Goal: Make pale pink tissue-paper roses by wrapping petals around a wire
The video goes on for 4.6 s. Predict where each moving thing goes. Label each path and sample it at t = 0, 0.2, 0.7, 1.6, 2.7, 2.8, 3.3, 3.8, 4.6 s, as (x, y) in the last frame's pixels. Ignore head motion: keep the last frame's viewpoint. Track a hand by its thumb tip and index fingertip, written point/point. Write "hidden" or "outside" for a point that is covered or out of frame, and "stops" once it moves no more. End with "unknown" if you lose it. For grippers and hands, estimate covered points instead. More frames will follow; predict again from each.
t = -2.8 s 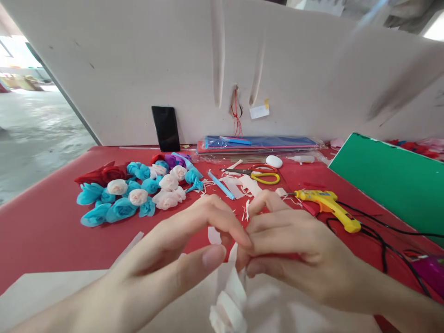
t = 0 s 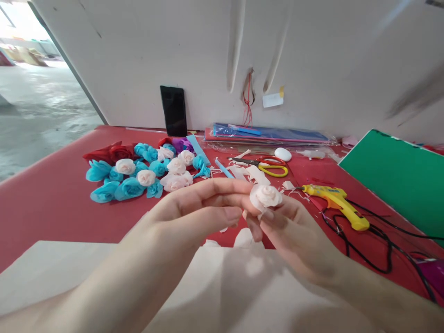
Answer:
pale pink paper rose on a wire: (266, 198) (260, 200) (258, 205) (251, 207) (257, 210) (257, 211) (245, 219) (274, 220) (291, 252)
left hand: (247, 207)/(256, 193) (258, 206)/(264, 194) (248, 206)/(251, 206) (253, 212)/(247, 213) (260, 214)/(256, 224) (260, 217)/(255, 226) (259, 223)/(250, 233) (268, 230)/(265, 233) (274, 242)/(269, 268)
right hand: (255, 206)/(252, 219) (252, 212)/(246, 219) (254, 215)/(247, 216) (260, 223)/(249, 218) (249, 228)/(246, 237) (250, 229)/(247, 239) (238, 245)/(245, 250) (255, 242)/(255, 246) (267, 260)/(265, 255)

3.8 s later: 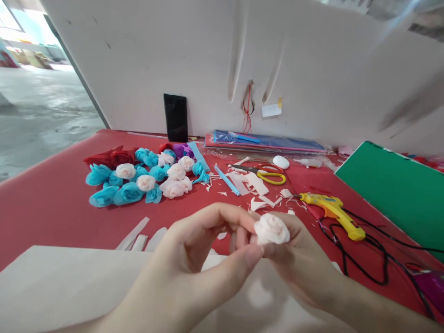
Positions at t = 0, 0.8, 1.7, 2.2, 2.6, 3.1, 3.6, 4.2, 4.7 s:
pale pink paper rose on a wire: (271, 229) (287, 261) (275, 271) (268, 266) (264, 259) (255, 241) (257, 247) (257, 254) (272, 245)
left hand: (266, 239)/(262, 242) (271, 251)/(266, 277) unknown
right hand: (253, 251)/(253, 255) (264, 269)/(263, 264) (273, 251)/(262, 268) (274, 251)/(258, 266) (269, 247)/(256, 262) (259, 238)/(246, 249) (257, 243)/(248, 251) (258, 247)/(248, 256) (261, 235)/(264, 249)

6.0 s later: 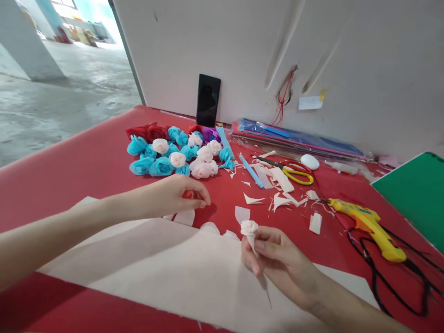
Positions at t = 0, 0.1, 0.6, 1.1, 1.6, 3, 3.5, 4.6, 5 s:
pale pink paper rose on a wire: (249, 230) (248, 230) (248, 231) (248, 231) (250, 231) (318, 198) (336, 201) (387, 287) (349, 247)
pale pink tissue-paper petal: (209, 230) (209, 230) (210, 232) (210, 224) (218, 201) (288, 193) (295, 189) (320, 200) (321, 205)
left hand: (208, 205)/(206, 204) (208, 214)/(207, 211) (213, 224)/(206, 230) (213, 213)/(212, 209) (214, 190)/(216, 186) (316, 205)/(300, 255) (330, 207)/(355, 252) (364, 220)/(403, 265) (338, 225)/(391, 263)
right hand: (251, 240)/(248, 252) (251, 239)/(246, 250) (251, 240)/(247, 250) (250, 240)/(247, 252) (252, 241)/(249, 252) (305, 208)/(303, 193) (320, 209)/(312, 212) (351, 261)/(343, 263) (341, 234)/(314, 220)

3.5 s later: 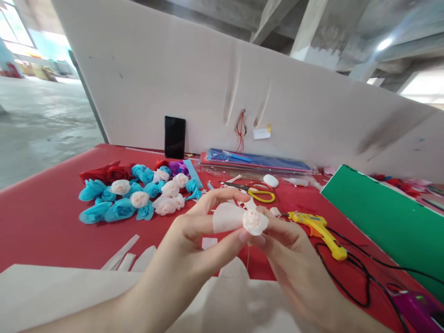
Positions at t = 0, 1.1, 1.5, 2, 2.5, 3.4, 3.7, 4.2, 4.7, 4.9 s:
pale pink paper rose on a wire: (255, 222) (274, 285) (258, 259) (256, 254) (255, 243) (262, 246) (262, 249) (259, 247) (251, 246) (249, 242)
pale pink tissue-paper petal: (228, 217) (238, 225) (244, 228) (245, 228) (239, 208) (255, 227) (254, 228) (252, 231) (245, 228) (243, 225)
left hand: (252, 228)/(263, 262) (261, 236)/(277, 265) (254, 242)/(276, 265) (251, 244)/(266, 276) (239, 213)/(246, 226) (248, 231)/(254, 258) (249, 234)/(260, 258) (257, 241)/(264, 273) (236, 243)/(240, 258) (246, 240)/(250, 244)
right hand: (245, 231)/(240, 235) (258, 270)/(250, 274) (255, 249)/(237, 242) (256, 249)/(236, 246) (247, 244)/(241, 240) (242, 243)/(242, 234) (244, 248)/(246, 238) (253, 245)/(251, 213) (243, 244)/(253, 235) (242, 246)/(257, 241)

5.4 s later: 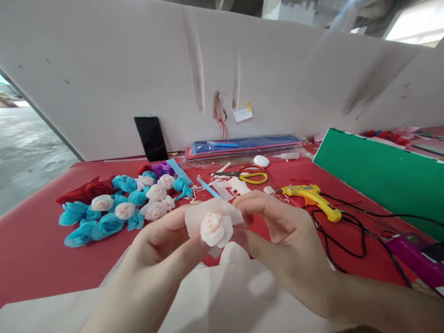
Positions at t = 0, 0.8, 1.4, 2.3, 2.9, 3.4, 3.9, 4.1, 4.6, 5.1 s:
pale pink paper rose on a wire: (216, 229) (198, 232) (198, 238) (213, 241) (213, 257) (212, 255) (204, 253) (200, 250) (194, 244) (190, 253)
pale pink tissue-paper petal: (210, 214) (188, 223) (190, 223) (218, 262) (215, 273) (213, 238) (201, 235) (197, 232) (188, 230) (184, 241)
left hand: (216, 230)/(219, 223) (220, 222)/(224, 231) (228, 231)/(223, 252) (200, 222)/(222, 249) (214, 223)/(235, 250) unknown
right hand: (221, 230)/(232, 234) (221, 245)/(217, 248) (217, 254)/(226, 259) (233, 260)/(237, 255) (234, 273)/(242, 269) (227, 274)/(236, 270) (225, 268)/(230, 270) (224, 258)/(223, 267) (251, 264)/(226, 267) (254, 281)/(220, 275)

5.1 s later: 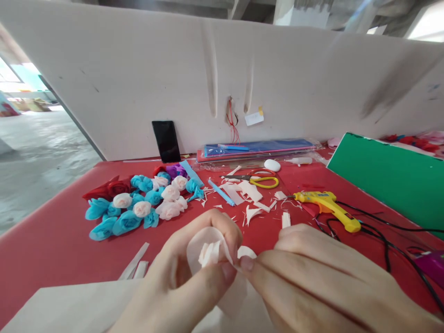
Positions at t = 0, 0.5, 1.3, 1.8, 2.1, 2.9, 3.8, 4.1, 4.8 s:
pale pink paper rose on a wire: (210, 254) (215, 250) (219, 255) (252, 220) (246, 223) (241, 217) outside outside (211, 215)
pale pink tissue-paper petal: (205, 242) (208, 242) (211, 248) (255, 233) (249, 235) (242, 229) outside outside (218, 224)
left hand: (241, 252)/(225, 266) (235, 253)/(233, 256) (225, 254)/(232, 266) (215, 227)/(235, 211) (229, 232)/(230, 246) (204, 240)/(236, 258) (419, 329)/(434, 316) (404, 307)/(410, 297) (177, 293)/(198, 281)
right hand: (275, 288)/(239, 279) (274, 261)/(244, 264) (262, 248)/(254, 265) (255, 227)/(259, 240) (250, 236)/(252, 247) (248, 230)/(252, 230) outside/(395, 107) (426, 109)/(391, 94) (218, 222)/(218, 222)

